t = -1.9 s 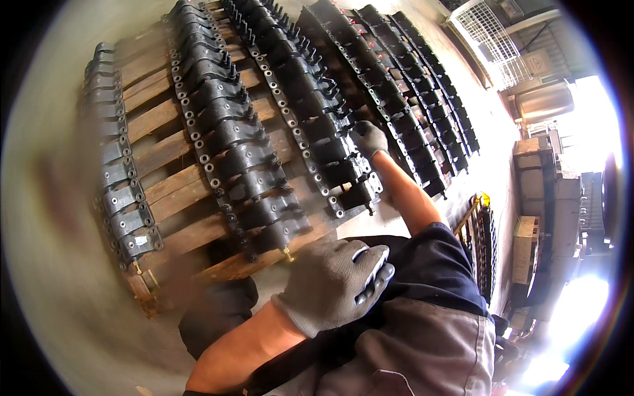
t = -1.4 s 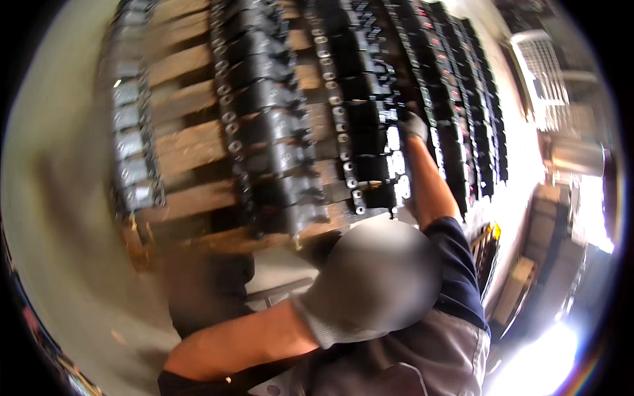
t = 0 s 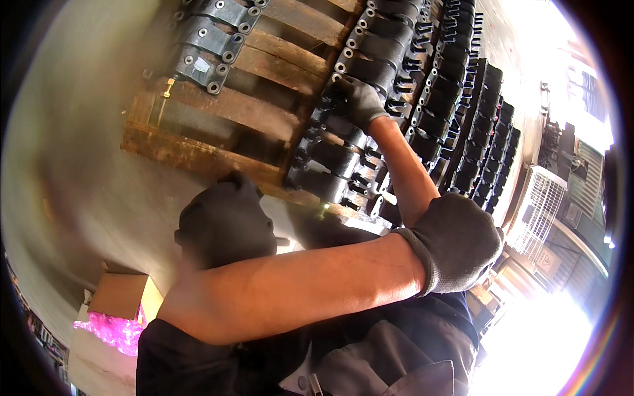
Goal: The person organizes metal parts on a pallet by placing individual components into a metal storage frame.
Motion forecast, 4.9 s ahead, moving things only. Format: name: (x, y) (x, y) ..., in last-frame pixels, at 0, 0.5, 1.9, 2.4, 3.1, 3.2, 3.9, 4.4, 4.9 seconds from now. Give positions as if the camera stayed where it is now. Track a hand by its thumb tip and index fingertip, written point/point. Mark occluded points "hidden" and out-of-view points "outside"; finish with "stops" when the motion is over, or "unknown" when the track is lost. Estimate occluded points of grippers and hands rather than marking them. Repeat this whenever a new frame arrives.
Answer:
black metal bolt: hidden hidden hidden hidden (375, 79) (353, 74) (342, 74) stops
left hand: (473, 257)/(474, 248) (471, 259)/(473, 250) (439, 295)/(438, 285) (450, 277)/(445, 269) (474, 250)/(473, 240) (482, 245)/(481, 234) (485, 239)/(486, 227) (488, 242)/(483, 233) (462, 266)/(456, 258)
right hand: (335, 99)/(332, 92) (340, 98)/(333, 89) (445, 175)/(450, 176) (437, 156)/(444, 157) (374, 86)/(378, 78) (352, 81)/(357, 72) (340, 86)/(342, 72) (356, 83)/(360, 65) (461, 159)/(465, 160)

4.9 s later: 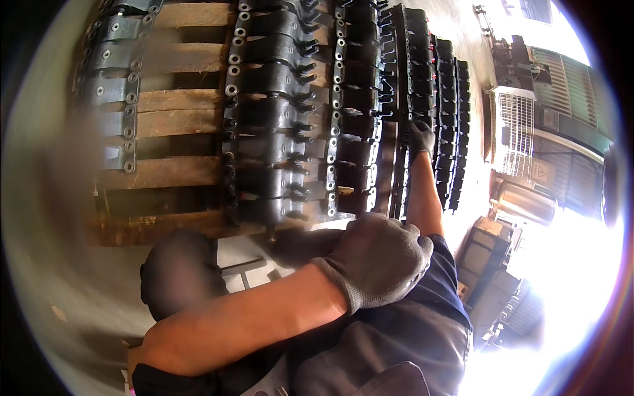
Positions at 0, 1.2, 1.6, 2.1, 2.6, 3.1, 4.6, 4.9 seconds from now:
black metal bolt: hidden (260, 79) (244, 78) (245, 80) (239, 80) (239, 80) hidden hidden
left hand: (419, 263)/(408, 256) (445, 215)/(439, 197) (442, 211)/(438, 188) (441, 209)/(437, 190) (438, 210)/(435, 189) (441, 215)/(435, 195) (431, 235)/(423, 224) (421, 220)/(418, 204)
right hand: (410, 121)/(416, 120) (268, 79)/(263, 72) (250, 87)/(243, 81) (251, 88)/(242, 84) (247, 88)/(238, 80) (250, 87)/(239, 80) (399, 110)/(407, 110) (385, 102)/(394, 106)

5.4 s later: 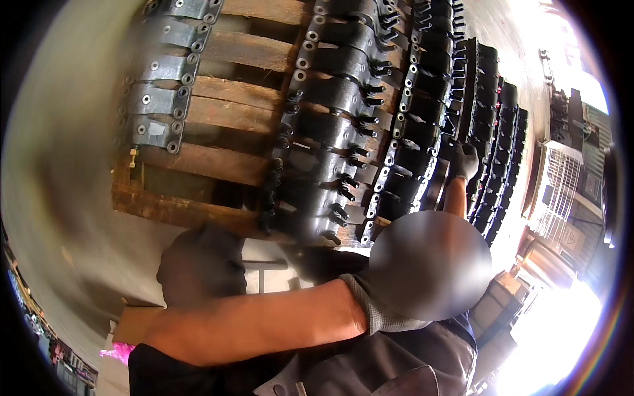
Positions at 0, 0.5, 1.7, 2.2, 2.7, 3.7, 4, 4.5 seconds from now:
black metal bolt: hidden hidden hidden hidden hidden (378, 49) (320, 43) (318, 43)
left hand: (455, 282)/(456, 264) (482, 264)/(481, 243) (472, 274)/(471, 255) (473, 277)/(466, 265) (448, 287)/(454, 271) (484, 244)/(480, 230) (517, 207)/(499, 198) (530, 190)/(504, 183)
right hand: (457, 141)/(461, 144) (325, 77)/(324, 67) (309, 77)/(309, 63) (346, 79)/(350, 52) (453, 137)/(466, 141) (399, 54)/(401, 48) (320, 45)/(325, 36) (322, 41)/(322, 35)

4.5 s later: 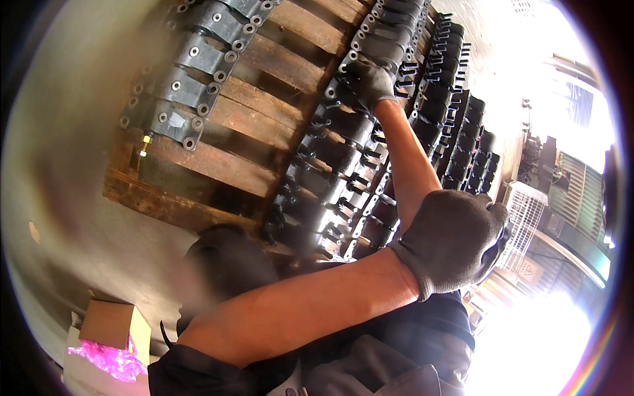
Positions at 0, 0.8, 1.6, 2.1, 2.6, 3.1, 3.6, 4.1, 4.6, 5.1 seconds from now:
black metal bolt: (342, 76) (341, 61) (342, 67) (345, 67) (344, 69) (345, 70) hidden hidden hidden hidden
left hand: (502, 231)/(488, 226) (495, 241)/(485, 232) (489, 252)/(485, 233) (487, 254)/(485, 234) (489, 252)/(485, 234) (489, 252)/(484, 235) stops
right hand: (346, 75)/(346, 69) (353, 73)/(340, 61) (352, 73)/(346, 72) (355, 72)/(349, 68) (353, 74)/(348, 70) (356, 74)/(349, 71) (355, 78)/(354, 71) (356, 78)/(351, 72) stops

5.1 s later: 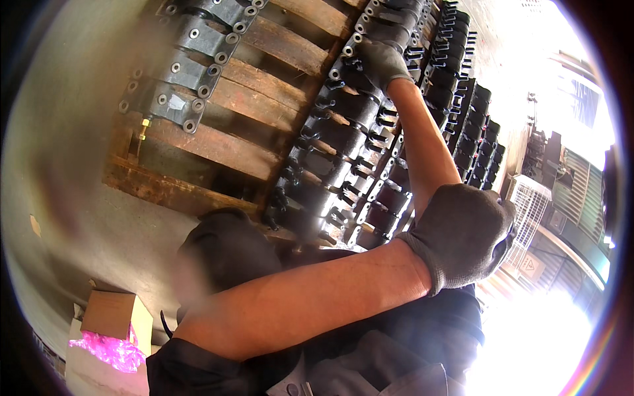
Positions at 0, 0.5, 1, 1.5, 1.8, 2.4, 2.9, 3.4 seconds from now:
right hand: (364, 57)/(362, 53) (358, 69)/(355, 56) (350, 77)/(343, 67) (351, 78)/(340, 68) (357, 69)/(354, 53) (354, 61)/(352, 52) (356, 64)/(352, 53) (387, 138)/(392, 125)

